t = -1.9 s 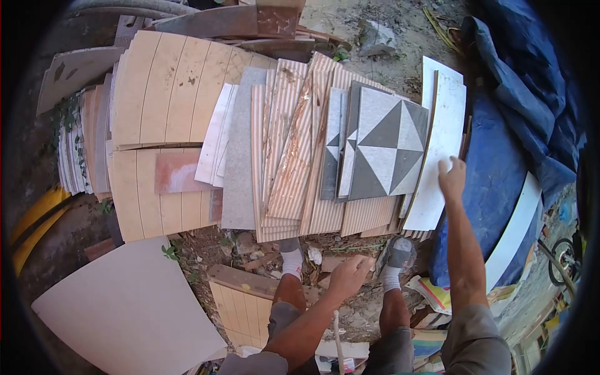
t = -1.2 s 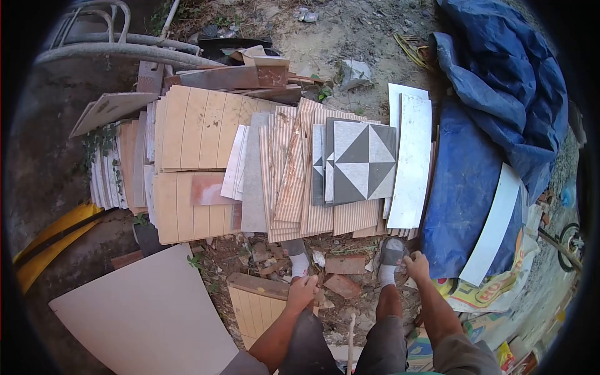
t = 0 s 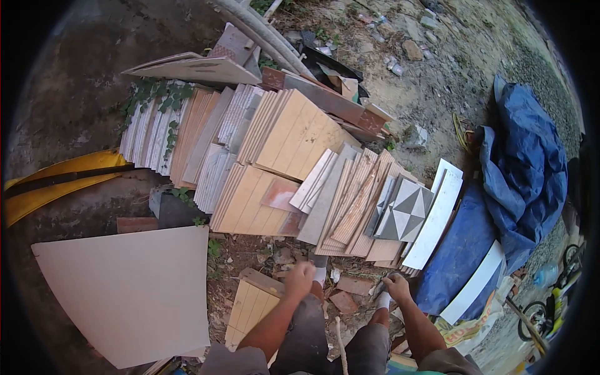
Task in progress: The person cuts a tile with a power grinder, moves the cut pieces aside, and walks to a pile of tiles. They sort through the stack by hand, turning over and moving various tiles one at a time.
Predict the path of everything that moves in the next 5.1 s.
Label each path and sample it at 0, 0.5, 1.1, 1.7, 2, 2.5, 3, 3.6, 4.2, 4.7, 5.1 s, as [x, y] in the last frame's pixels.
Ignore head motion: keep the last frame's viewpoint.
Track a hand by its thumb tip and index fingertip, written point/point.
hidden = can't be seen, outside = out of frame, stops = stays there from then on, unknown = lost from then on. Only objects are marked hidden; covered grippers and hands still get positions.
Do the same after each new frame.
long narrow white tile strip: [323, 100] [323, 100] [311, 93] [350, 123] [368, 179] [356, 186] [353, 182] [362, 198] [463, 279] [482, 280] [477, 279]
short white tile strip: hidden hidden [311, 94] [349, 121] [366, 180] [345, 190] [337, 187] [340, 198] stops
left hand: [314, 268]/[309, 269] [273, 149]/[247, 131] [277, 150]/[251, 129] [280, 151]/[254, 130] [279, 149]/[255, 130] [278, 149]/[254, 130] [279, 149]/[253, 132] [279, 148]/[253, 131] [325, 241]/[311, 225] [361, 288]/[352, 279] [363, 272]/[354, 261]
right hand: [384, 280]/[389, 281] [370, 264]/[377, 269] [337, 103]/[340, 94] [365, 150]/[372, 147] [376, 208]/[381, 210] [348, 218]/[359, 215] [343, 211]/[365, 206] [358, 231]/[379, 222] [448, 289]/[461, 295] [468, 291]/[477, 296] [465, 287]/[476, 294]

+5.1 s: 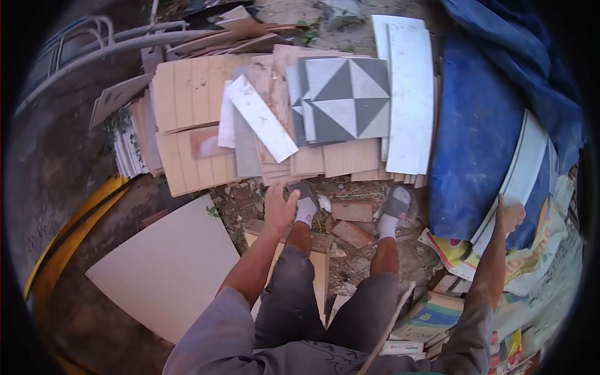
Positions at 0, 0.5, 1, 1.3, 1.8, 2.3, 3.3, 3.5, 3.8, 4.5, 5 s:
short white tile strip: [262, 118] [262, 118] [253, 109] [251, 117] [497, 185] [513, 193] [390, 84] stops
long beige tile offcut: [223, 37] [223, 37] [223, 37] [223, 37] [223, 37] [223, 37] [223, 37] [223, 37] [223, 37] [223, 37] [208, 37]
left hand: [296, 194]/[282, 181] [176, 107]/[156, 103] [174, 99]/[155, 96] [176, 100]/[157, 95] [236, 148]/[220, 136] [241, 151]/[219, 138] [174, 92]/[153, 86] stops
right hand: [501, 195]/[521, 206] [291, 143]/[311, 123] [252, 137]/[270, 114] [251, 139]/[256, 131] [472, 200]/[494, 207] [504, 202]/[521, 210] [295, 110]/[310, 102] [221, 66]/[228, 54] [211, 40]/[212, 33] [197, 44]/[197, 34] [218, 23]/[224, 21]

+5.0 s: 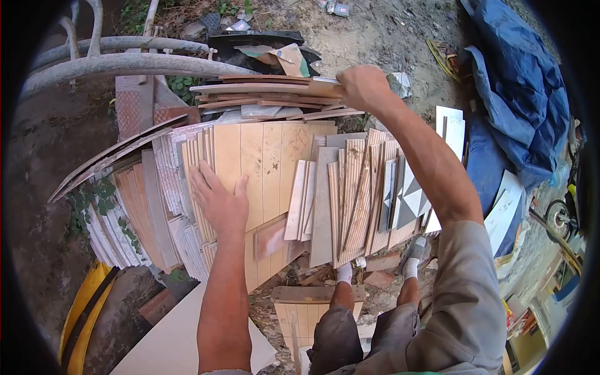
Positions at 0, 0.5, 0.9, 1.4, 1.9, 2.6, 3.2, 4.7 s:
long beige tile offcut: [279, 89] [289, 94] [292, 99] [251, 113] stops
reddish-brown tile strip: [272, 78] [272, 78] [272, 78] [249, 75] [314, 53] [308, 52] [289, 52] hidden
right hand: [344, 91]/[347, 89] [361, 100]/[366, 97] [386, 111]/[387, 109] [245, 82]/[252, 76] [307, 42]/[310, 40] [305, 44]/[308, 38] [293, 48]/[293, 45] [213, 92]/[225, 82]

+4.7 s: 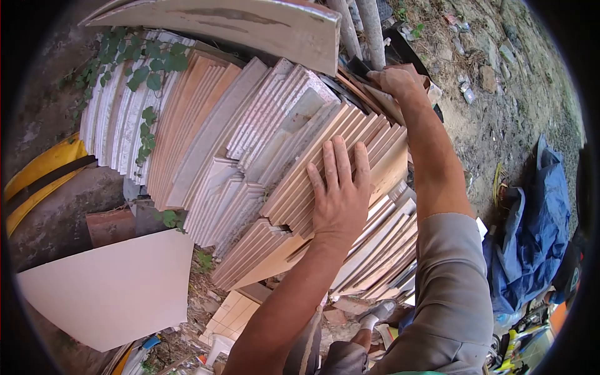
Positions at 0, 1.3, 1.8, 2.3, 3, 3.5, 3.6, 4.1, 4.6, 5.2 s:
brown tile strip with white stains: [403, 75] [470, 142] [512, 182] [506, 206] [507, 206] [506, 205] [505, 207] [496, 235] [463, 314] [434, 336]
left hand: [370, 187]/[358, 144] [368, 188]/[360, 143] [369, 186]/[366, 146] [368, 183]/[364, 146] [368, 179]/[362, 145] [371, 181]/[365, 147] [370, 182]/[366, 148] [369, 181]/[363, 146] [389, 224]/[383, 206] [437, 330]/[437, 329]
right hand: [370, 76]/[380, 78] [486, 113]/[485, 103] [548, 192]/[548, 187] [532, 232]/[531, 231] [527, 230]/[535, 220] [533, 225]/[539, 220] [531, 227]/[533, 225] [507, 256]/[501, 259] [447, 354]/[444, 348] [411, 372]/[409, 367]

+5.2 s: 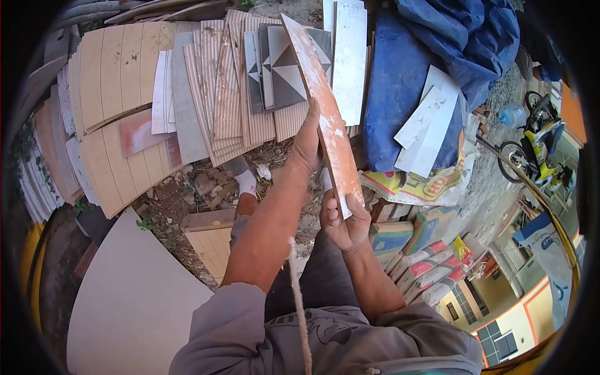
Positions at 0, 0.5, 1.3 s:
brown tile strip with white stains: [325, 112] [334, 127] [332, 137]
left hand: [309, 98]/[338, 108] [324, 128]/[342, 132] [312, 145]/[326, 138]
right hand: [353, 195]/[337, 186] [356, 196]/[350, 197] [351, 146]/[356, 126]

